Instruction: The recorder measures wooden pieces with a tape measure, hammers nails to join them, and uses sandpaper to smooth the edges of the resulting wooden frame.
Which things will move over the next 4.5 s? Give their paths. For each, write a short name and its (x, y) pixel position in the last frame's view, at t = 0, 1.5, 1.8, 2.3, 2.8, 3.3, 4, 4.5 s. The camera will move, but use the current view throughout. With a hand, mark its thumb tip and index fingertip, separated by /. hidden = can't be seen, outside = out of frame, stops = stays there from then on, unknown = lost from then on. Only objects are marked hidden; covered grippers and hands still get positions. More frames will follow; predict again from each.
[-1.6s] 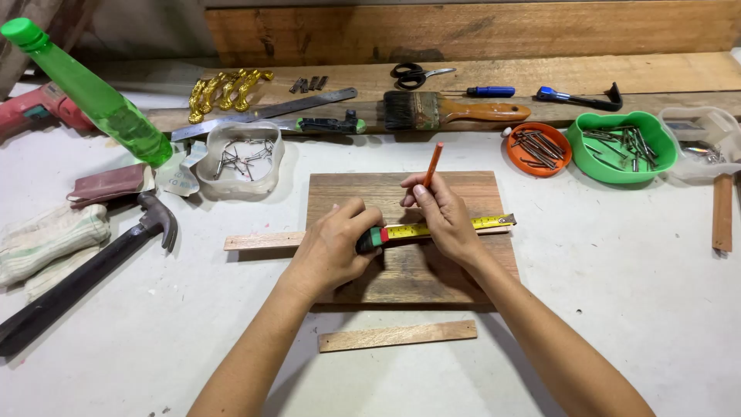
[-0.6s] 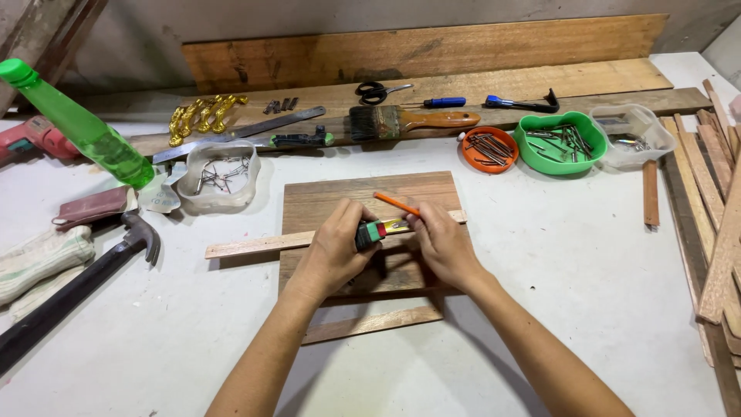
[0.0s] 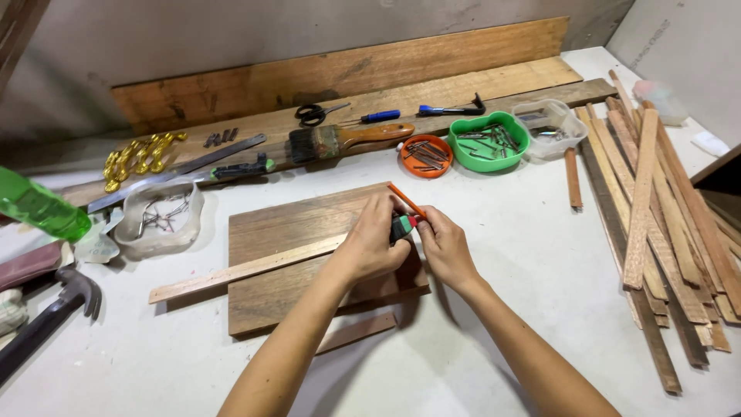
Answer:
black and green tape measure: (401, 227) (478, 195) (468, 181) (471, 193) stops
orange pencil: (411, 204) (479, 168) (502, 183) stops
short wooden strip: (342, 337) (342, 337) (342, 337) (342, 337) (342, 337) (312, 361) (298, 320) (273, 299)
left hand: (402, 240)/(399, 208) (475, 196)/(479, 172) (443, 197)/(444, 179) (314, 261)/(311, 249) (247, 342)/(241, 331) (268, 388)/(266, 372) (260, 377)/(251, 373) (280, 359)/(266, 355)
right hand: (419, 220)/(412, 211) (489, 194)/(488, 169) (453, 196)/(450, 176) (327, 266)/(320, 241) (263, 345)/(249, 321) (282, 385)/(276, 357) (292, 359)/(265, 349) (292, 350)/(265, 344)

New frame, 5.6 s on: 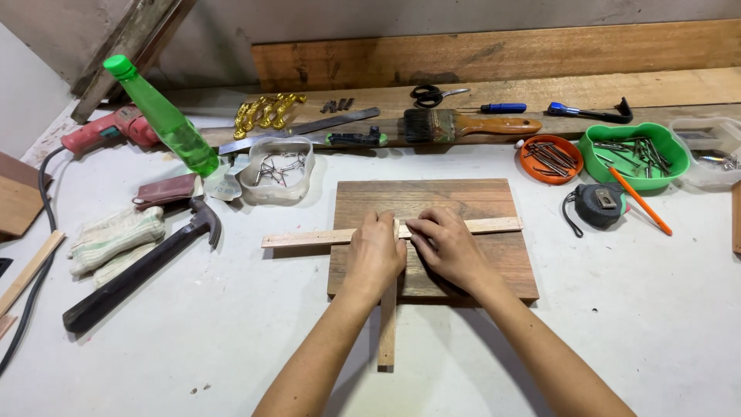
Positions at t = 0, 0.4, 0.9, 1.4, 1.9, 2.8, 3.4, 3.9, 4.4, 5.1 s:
short wooden strip: (389, 301) (402, 290) (405, 284) (403, 286) (402, 290) (375, 276) stops
long wooden strip: (391, 232) (403, 223) (404, 221) (404, 220) (408, 222) (386, 225) stops
left hand: (399, 242)/(386, 213) (405, 234)/(395, 212) (410, 232)/(401, 210) (410, 233)/(401, 211) (410, 236)/(397, 206) (273, 198)/(276, 188) (277, 178)/(278, 175) (275, 183)/(275, 177) (222, 214)/(224, 207) (176, 245)/(169, 226)
right hand: (414, 238)/(409, 223) (422, 225)/(418, 211) (422, 224)/(418, 209) (422, 225)/(418, 209) (424, 230)/(418, 208) (299, 194)/(283, 187) (297, 188)/(286, 180) (284, 187)/(279, 179) (241, 216)/(234, 209) (188, 234)/(185, 227)

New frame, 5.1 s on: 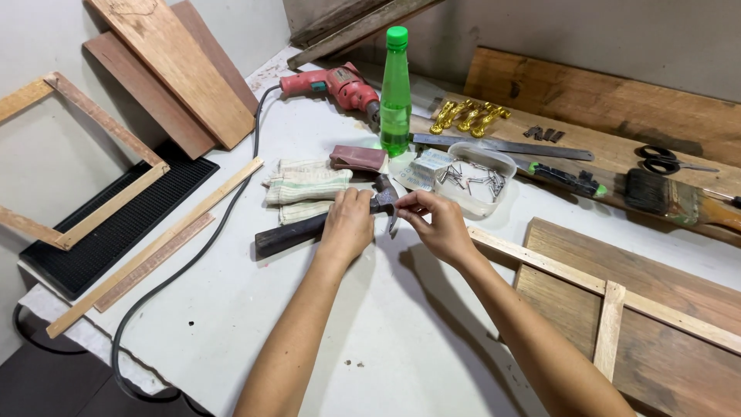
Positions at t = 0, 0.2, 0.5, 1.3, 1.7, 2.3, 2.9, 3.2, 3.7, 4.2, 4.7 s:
black claw hammer: (324, 224) (324, 224) (324, 224) (324, 224) (324, 224) (324, 224) (324, 224) (318, 228) (336, 248) (529, 290) (583, 287)
small metal nail: hidden hidden hidden hidden hidden hidden (398, 191) (380, 206) (437, 218) (624, 270) (655, 287)
left hand: (368, 216)/(368, 195) (379, 210)/(381, 189) (428, 195)/(425, 189) (455, 164)/(463, 162) (463, 168)/(463, 164) (469, 180)/(466, 172) (375, 202)/(380, 190) (366, 219)/(366, 194) (393, 215)/(388, 188) (579, 265)/(585, 236) (622, 283)/(613, 241)
right hand: (399, 214)/(396, 206) (405, 207)/(404, 199) (434, 186)/(434, 180) (501, 181)/(485, 174) (491, 184)/(485, 178) (491, 188)/(491, 174) (411, 210)/(409, 201) (396, 218)/(387, 205) (441, 227)/(441, 219) (631, 277)/(626, 270) (663, 292)/(660, 284)

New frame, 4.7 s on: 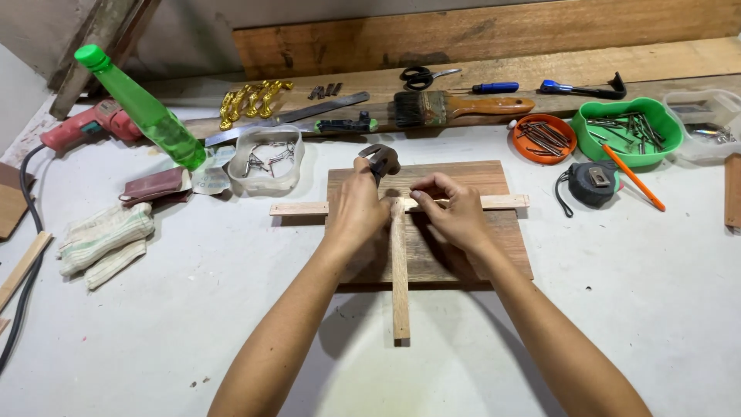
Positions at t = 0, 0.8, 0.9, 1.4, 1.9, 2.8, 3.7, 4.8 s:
black claw hammer: (353, 220) (358, 225) (359, 226) (353, 224) (353, 227) (345, 239) stops
small metal nail: (410, 193) (400, 200) stops
left hand: (387, 201)/(368, 170) (394, 211)/(370, 178) (397, 210)/(371, 179) (392, 212)/(371, 179) (389, 209)/(366, 184) (388, 201)/(375, 193) (390, 189)/(378, 187) (391, 199)/(380, 194)
right hand: (415, 195)/(413, 189) (409, 197)/(406, 192) (407, 197)/(404, 193) (404, 200)/(404, 195) (400, 203)/(401, 197) (405, 202)/(415, 185) (405, 201)/(409, 182) (403, 204)/(408, 173)

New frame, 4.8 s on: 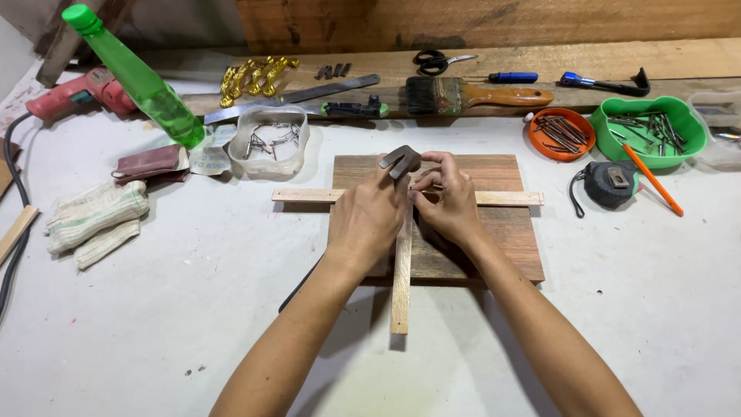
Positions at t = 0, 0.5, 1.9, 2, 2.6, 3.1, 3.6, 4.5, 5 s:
black claw hammer: (358, 224) (355, 231) (353, 228) (350, 231) (350, 229) (349, 235) (346, 282) (349, 284) (363, 236)
left hand: (406, 185)/(394, 179) (403, 194)/(388, 197) (400, 184)/(386, 173) (399, 186)/(383, 177) (396, 188)/(386, 186) (392, 192)/(385, 194) (386, 235)/(377, 217) (394, 229)/(393, 220) (406, 195)/(393, 181)
right hand: (415, 191)/(422, 159) (414, 191)/(425, 147) (411, 194)/(410, 188) (412, 194)/(411, 188) (408, 192)/(411, 189) (407, 194)/(409, 189) (420, 203)/(417, 184) (419, 206)/(414, 188) (408, 203)/(413, 193)

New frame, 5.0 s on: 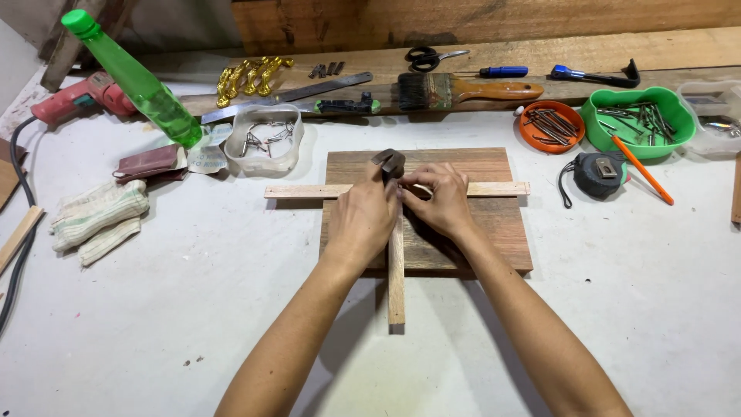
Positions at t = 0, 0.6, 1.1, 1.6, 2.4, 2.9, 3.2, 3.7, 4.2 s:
black claw hammer: (355, 226) (351, 221) (348, 230) (238, 288) (119, 258) (120, 246) (121, 238) stops
left hand: (395, 185)/(383, 172) (388, 179)/(380, 188) (386, 192)/(376, 207) (279, 262)/(271, 231) (155, 228)/(144, 202) (155, 219)/(142, 195) (150, 227)/(135, 198) (254, 258)/(245, 224) (424, 283)/(432, 252)
right hand: (401, 194)/(405, 185) (396, 193)/(400, 183) (396, 196)/(402, 186) (313, 246)/(270, 218) (175, 244)/(152, 197) (179, 230)/(155, 192) (175, 242)/(142, 201) (267, 277)/(249, 232) (430, 311)/(437, 260)

